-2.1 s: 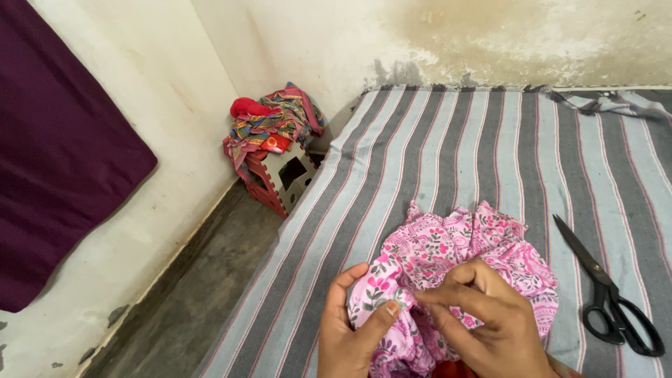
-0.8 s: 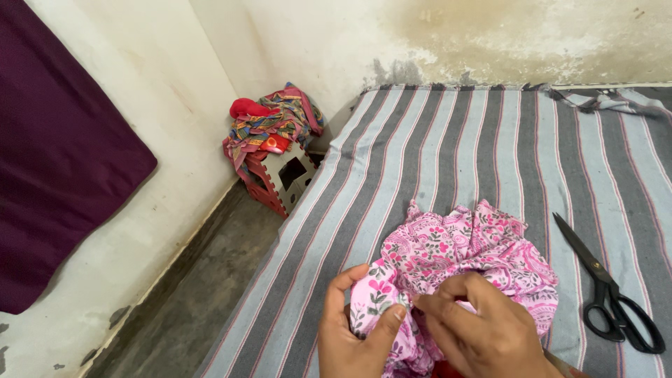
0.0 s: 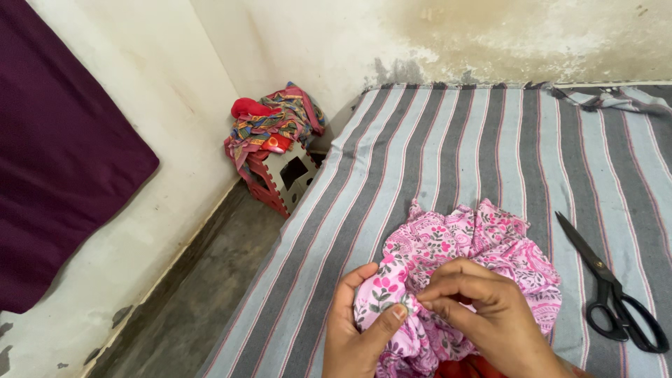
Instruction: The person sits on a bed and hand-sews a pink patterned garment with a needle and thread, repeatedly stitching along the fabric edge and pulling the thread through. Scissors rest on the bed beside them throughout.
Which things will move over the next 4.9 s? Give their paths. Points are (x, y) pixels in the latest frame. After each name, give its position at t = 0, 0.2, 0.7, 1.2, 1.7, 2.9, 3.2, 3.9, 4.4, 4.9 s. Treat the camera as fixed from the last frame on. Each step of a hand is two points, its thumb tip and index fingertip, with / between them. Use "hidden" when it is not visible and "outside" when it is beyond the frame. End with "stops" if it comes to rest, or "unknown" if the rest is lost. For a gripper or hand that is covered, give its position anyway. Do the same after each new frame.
pink floral garment: (446, 260) (447, 261) (447, 262) (448, 272) (436, 286) (446, 257) (445, 261) (437, 295) stops
sewing needle with thread: (416, 300) (416, 300) (413, 297) (403, 303) (518, 258) (408, 295) (417, 301) (456, 273) (469, 250) (475, 236)
left hand: (402, 307)/(379, 270) (403, 307)/(380, 270) (400, 305)/(377, 270) (398, 303)/(373, 269) (370, 286)/(343, 261) (381, 293)/(364, 264) (379, 291)/(361, 264) (362, 283)/(343, 261) (366, 285)/(358, 269) (358, 282)/(357, 270)
right hand: (437, 306)/(425, 300) (434, 305)/(426, 300) (430, 307)/(423, 296) (417, 320)/(410, 306) (525, 259)/(521, 257) (410, 305)/(413, 301) (425, 308)/(423, 306) (462, 277)/(464, 265) (474, 256)/(479, 247) (481, 259)/(477, 240)

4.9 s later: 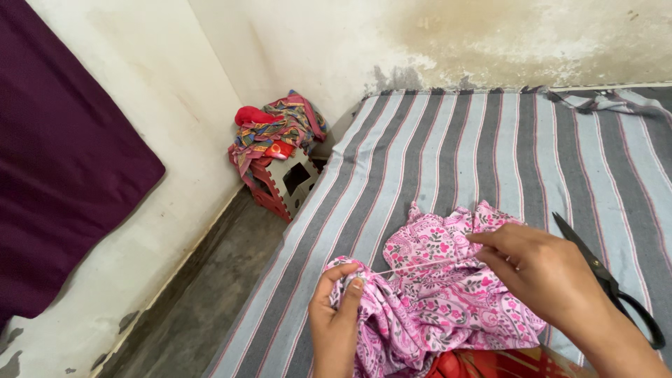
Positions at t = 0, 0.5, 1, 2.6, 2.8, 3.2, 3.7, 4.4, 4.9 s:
pink floral garment: (436, 294) (436, 285) (448, 258) (445, 280) (459, 270) (454, 297) (436, 298) (445, 273) (434, 287)
sewing needle with thread: (471, 235) (455, 340) (403, 286) (427, 342) (420, 318) hidden hidden (412, 313) (462, 309)
left hand: (359, 281)/(357, 269) (355, 281)/(349, 268) (378, 288)/(374, 273) (361, 314)/(354, 301) (395, 355)/(396, 338) (338, 299)/(355, 295) (318, 270)/(335, 264) (380, 305)/(386, 304) (386, 303)/(387, 308)
right hand: (477, 258)/(473, 239) (470, 342)/(456, 336) (411, 298)/(403, 284) (448, 339)/(430, 338) (436, 318)/(422, 320) outside outside (418, 332)/(414, 304) (490, 302)/(482, 315)

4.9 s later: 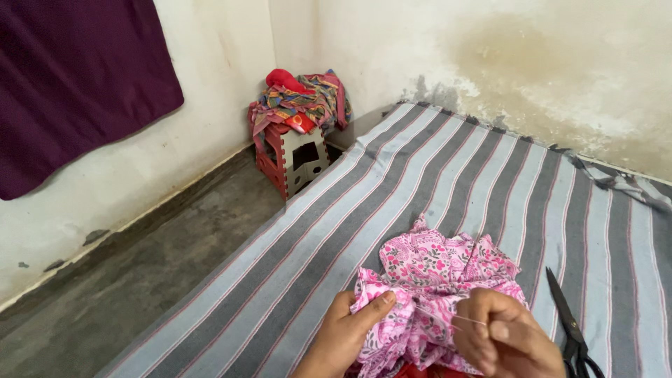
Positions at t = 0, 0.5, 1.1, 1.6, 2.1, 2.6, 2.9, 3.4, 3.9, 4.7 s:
pink floral garment: (436, 294) (430, 299) (429, 304) (425, 307) (427, 307) (431, 307) (426, 287) (424, 285) (428, 300) (411, 305)
sewing needle with thread: (467, 320) (507, 310) (525, 332) (552, 331) (521, 326) (519, 277) (394, 301) (412, 298) (372, 349) (538, 268)
left hand: (386, 294)/(381, 300) (377, 287)/(383, 291) (362, 279)/(373, 287) (345, 269)/(355, 278) (346, 274)/(359, 279) (355, 280)/(369, 278) (351, 277)/(372, 282) (347, 276)/(366, 275) (339, 272)/(376, 269) (299, 253)/(300, 252)
right hand: (500, 322)/(485, 332) (545, 298)/(531, 278) (595, 344)/(578, 363) (559, 336)/(557, 341) (555, 328)/(534, 325) (530, 275)/(526, 258) (413, 321)/(403, 307) (430, 309)/(420, 299) (385, 352)/(385, 354) (605, 279)/(605, 271)

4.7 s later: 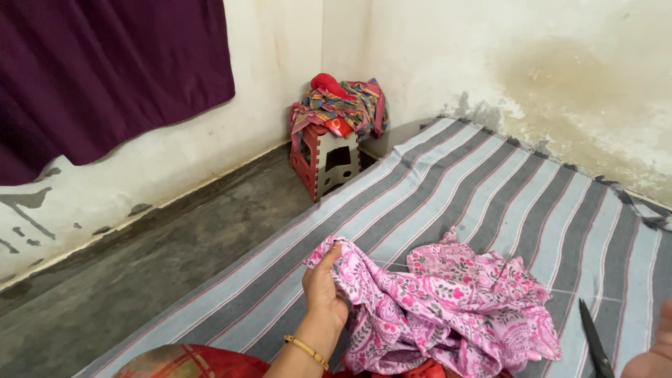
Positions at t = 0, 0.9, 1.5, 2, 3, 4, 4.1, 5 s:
pink floral garment: (441, 310) (454, 293) (448, 306) (453, 315) (497, 315) (491, 341) (497, 350) outside
sewing needle with thread: (578, 294) (419, 310) (444, 313) (467, 316) (426, 304) (508, 292) (535, 294) hidden
left hand: (337, 244)/(337, 244) (394, 273)/(404, 276) (391, 271)/(392, 271) (410, 293)/(415, 291) outside/(472, 373) (442, 342)/(438, 337) (446, 350)/(440, 342) outside/(461, 354)
right hand: (652, 315)/(653, 307) (422, 317)/(421, 306) (412, 352)/(410, 343) (481, 318)/(470, 316) (433, 305)/(429, 309) (514, 296)/(512, 299) (542, 298)/(539, 302) (574, 361)/(573, 351)

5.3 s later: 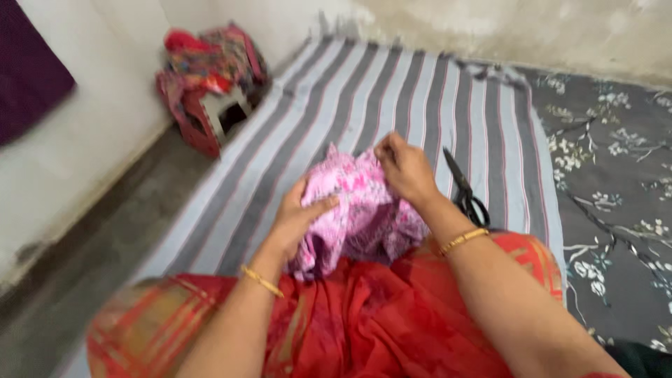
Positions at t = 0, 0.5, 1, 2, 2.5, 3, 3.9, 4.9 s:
pink floral garment: (352, 210) (357, 233) (363, 217) (356, 217) (358, 217) (356, 218) (353, 220) (335, 234)
sewing needle with thread: hidden (357, 182) (376, 223) (375, 240) (369, 239) (367, 233) (366, 223) hidden
left hand: (334, 203)/(325, 178) (351, 203)/(344, 182) (355, 228)/(355, 215) (352, 233)/(355, 216) (352, 232)/(347, 213) (350, 227)/(345, 210) (352, 227)/(345, 207) (324, 209)/(310, 197)
right hand: (382, 154)/(385, 154) (366, 180)/(364, 183) (385, 230)/(381, 221) (384, 250)/(381, 235) (382, 240)/(373, 233) (379, 240)/(375, 227) (374, 233)/(368, 220) (330, 214)/(325, 204)

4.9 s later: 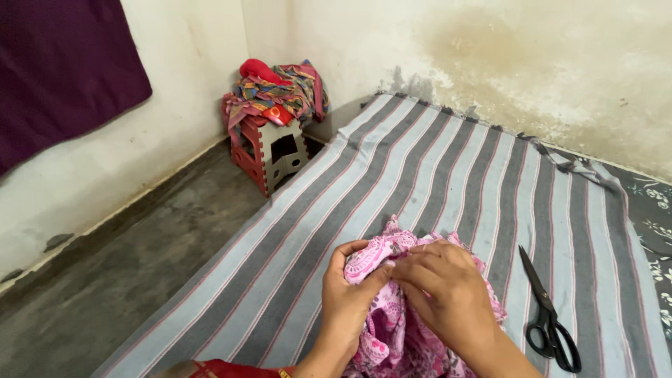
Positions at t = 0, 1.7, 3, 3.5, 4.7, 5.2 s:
pink floral garment: (399, 305) (411, 291) (416, 297) (425, 294) (418, 285) (416, 285)
sewing needle with thread: hidden (561, 272) (413, 273) (468, 240) (413, 275) (413, 279)
left hand: (390, 269)/(371, 244) (344, 241)/(327, 226) (387, 262)/(369, 237) (382, 261)/(370, 240) (401, 278)/(384, 245) (407, 282)/(390, 248)
right hand: (400, 280)/(396, 268) (633, 238)/(629, 229) (436, 284)/(430, 288) (485, 254)/(472, 243) (431, 298)/(420, 273) (430, 298)/(422, 280)

